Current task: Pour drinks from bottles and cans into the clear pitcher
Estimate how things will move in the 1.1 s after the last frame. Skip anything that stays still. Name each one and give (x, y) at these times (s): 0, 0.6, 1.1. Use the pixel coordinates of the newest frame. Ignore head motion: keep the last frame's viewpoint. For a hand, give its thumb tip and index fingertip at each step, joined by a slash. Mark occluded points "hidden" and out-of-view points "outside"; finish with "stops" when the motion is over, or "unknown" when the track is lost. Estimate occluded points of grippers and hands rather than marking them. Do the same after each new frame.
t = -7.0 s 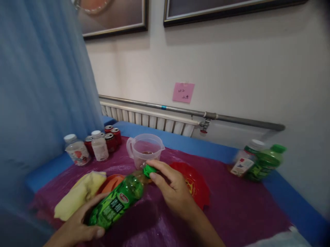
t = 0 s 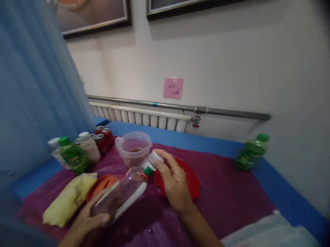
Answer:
clear bottle with white cap: (125, 192) (132, 194) (124, 200)
left hand: (109, 211)/(113, 186) (116, 221)/(126, 191) (130, 219)/(125, 183)
right hand: (156, 160)/(153, 152) (154, 165)/(154, 152) (132, 197)/(127, 170)

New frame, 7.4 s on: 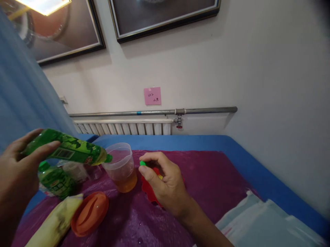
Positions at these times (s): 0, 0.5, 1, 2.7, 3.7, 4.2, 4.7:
green tea bottle: hidden hidden (84, 143) (99, 205) (106, 216) (103, 215) (68, 179)
green bottle cap: (143, 163) (143, 165) (144, 164) (133, 169) (114, 184) (99, 194) (50, 163)
right hand: (142, 167)/(140, 162) (142, 169)/(140, 163) (140, 167)/(138, 161) (134, 175)/(129, 166) (117, 194)/(107, 176) (106, 212)/(93, 190) (105, 209)/(100, 186)

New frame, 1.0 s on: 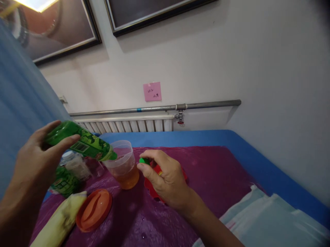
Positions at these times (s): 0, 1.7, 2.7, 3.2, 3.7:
green tea bottle: (82, 142) (102, 202) (108, 214) (105, 213) (70, 177)
green bottle cap: (144, 161) (134, 166) (114, 182) (99, 193) (51, 162)
left hand: (77, 133)/(61, 122) (88, 229)/(92, 203) (108, 245)/(117, 202) (115, 233)/(116, 200) (80, 185)/(73, 181)
right hand: (140, 165)/(138, 158) (135, 173)/(130, 163) (117, 192)/(106, 175) (107, 210)/(91, 190) (106, 208)/(99, 185)

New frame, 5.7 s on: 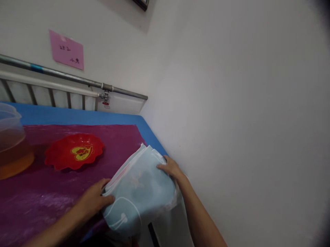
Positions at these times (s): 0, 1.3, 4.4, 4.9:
stack of pale blue plastic bags: (142, 192) (138, 178) (67, 154) (67, 154)
right hand: (159, 166)/(162, 157) (134, 156)/(137, 149) (66, 179)/(67, 159) outside

